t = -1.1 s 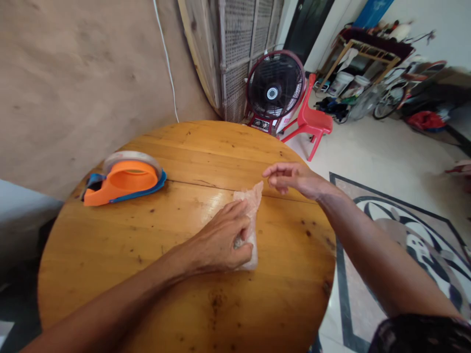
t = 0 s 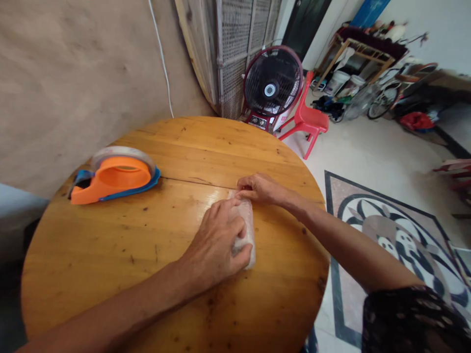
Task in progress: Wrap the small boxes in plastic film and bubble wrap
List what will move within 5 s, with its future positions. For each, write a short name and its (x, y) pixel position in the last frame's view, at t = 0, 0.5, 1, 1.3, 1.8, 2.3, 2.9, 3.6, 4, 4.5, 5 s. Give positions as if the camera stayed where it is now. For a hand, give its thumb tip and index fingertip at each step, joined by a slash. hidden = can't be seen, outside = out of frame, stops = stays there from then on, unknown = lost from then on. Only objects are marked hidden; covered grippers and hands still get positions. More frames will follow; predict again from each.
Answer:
small box in bubble wrap: (244, 229) (242, 228) (242, 226) (240, 226) (238, 231) (238, 256) (232, 269) (241, 262) (240, 255) (239, 285) (233, 258)
left hand: (243, 243)/(240, 240) (244, 244)/(242, 245) (245, 244)/(242, 245) (245, 246)/(241, 249) (243, 253)/(248, 244) (237, 254)/(237, 251) (224, 282)/(229, 251) (228, 279)/(242, 263) (228, 265)/(243, 253) (238, 296)/(237, 268) (230, 256)/(224, 225)
right hand: (237, 196)/(240, 196) (242, 197)/(251, 186) (234, 200)/(238, 197) (232, 197)/(236, 196) (233, 201)/(240, 201) (241, 245)/(250, 247) (248, 277)/(229, 268) (260, 282)/(243, 275) (253, 267)/(243, 261) (244, 299)/(242, 259) (235, 257)/(242, 250)

